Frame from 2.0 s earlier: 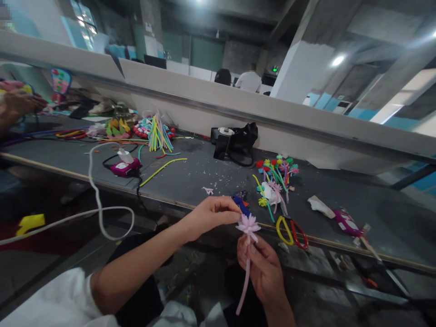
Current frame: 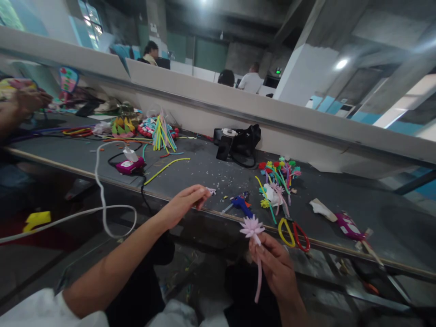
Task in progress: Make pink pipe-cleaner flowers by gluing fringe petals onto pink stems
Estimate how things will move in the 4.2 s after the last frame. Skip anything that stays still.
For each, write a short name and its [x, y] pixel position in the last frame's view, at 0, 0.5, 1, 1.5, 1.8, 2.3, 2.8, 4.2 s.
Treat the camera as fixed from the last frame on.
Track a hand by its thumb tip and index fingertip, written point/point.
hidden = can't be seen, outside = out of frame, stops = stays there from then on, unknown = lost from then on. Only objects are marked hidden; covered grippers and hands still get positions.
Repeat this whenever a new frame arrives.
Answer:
pink pipe-cleaner flower with stem: [255, 236] [251, 241] [255, 242] [260, 238] [257, 236] [256, 238] [260, 233] [237, 212]
left hand: [207, 190]/[210, 197] [244, 224]/[241, 229] [230, 201]/[223, 211] [196, 183]/[187, 194] [235, 227]/[241, 212] [217, 192]/[209, 207] [148, 181]/[148, 186] [240, 219]/[242, 220]
right hand: [258, 246]/[251, 246] [255, 248]/[248, 250] [259, 250]/[253, 252] [263, 248]/[259, 250] [259, 245]/[255, 249] [259, 247]/[256, 252] [264, 244]/[261, 245] [238, 225]/[235, 229]

